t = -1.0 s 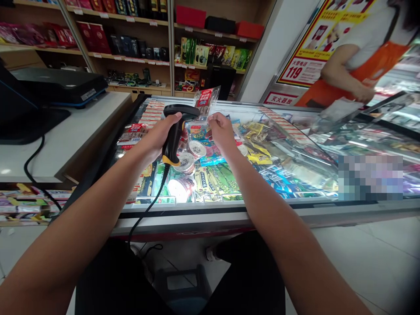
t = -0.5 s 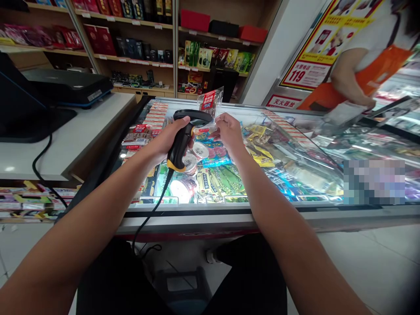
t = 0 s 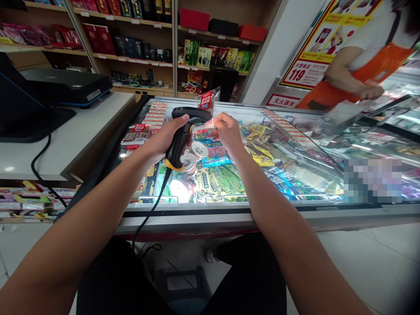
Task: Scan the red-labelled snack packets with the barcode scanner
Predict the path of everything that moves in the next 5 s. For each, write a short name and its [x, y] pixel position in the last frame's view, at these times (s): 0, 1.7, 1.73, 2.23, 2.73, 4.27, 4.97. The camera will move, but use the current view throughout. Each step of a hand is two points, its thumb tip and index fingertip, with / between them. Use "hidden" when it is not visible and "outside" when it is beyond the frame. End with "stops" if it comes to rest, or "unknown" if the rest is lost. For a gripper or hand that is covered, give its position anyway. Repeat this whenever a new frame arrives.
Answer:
black and yellow barcode scanner: [182, 132] [157, 124] [157, 124] [168, 133] [175, 131] [171, 134] [173, 137]
red-labelled clear snack packet: [207, 111] [229, 134] stops
red-labelled clear snack packet: hidden [179, 142] [179, 142] [179, 142] [209, 129] [237, 133] [238, 137]
left hand: [188, 112]/[193, 132] [168, 133]/[155, 134] [168, 132]/[155, 133] [180, 133]/[170, 138] [182, 112]/[187, 130] [181, 125]/[175, 136] [183, 128]/[176, 137]
right hand: [213, 119]/[216, 125] [245, 128]/[251, 124] [243, 125]/[247, 121] [192, 140]/[196, 137] [222, 114]/[218, 120] [246, 124]/[246, 122] [192, 141]/[196, 138]

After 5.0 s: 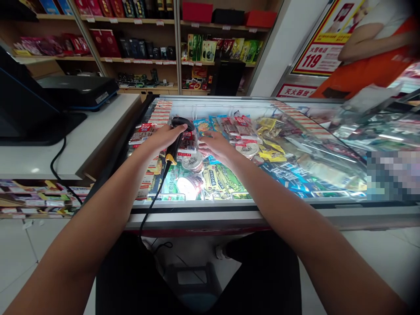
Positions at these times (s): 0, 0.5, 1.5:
black and yellow barcode scanner: [178, 135] [187, 131] [183, 128]
red-labelled clear snack packet: [188, 143] [207, 124] [233, 108]
left hand: [187, 125]/[181, 135] [196, 115]/[197, 131] [192, 111]/[192, 128]
right hand: [197, 138]/[201, 135] [214, 116]/[212, 123] [248, 101]/[242, 104]

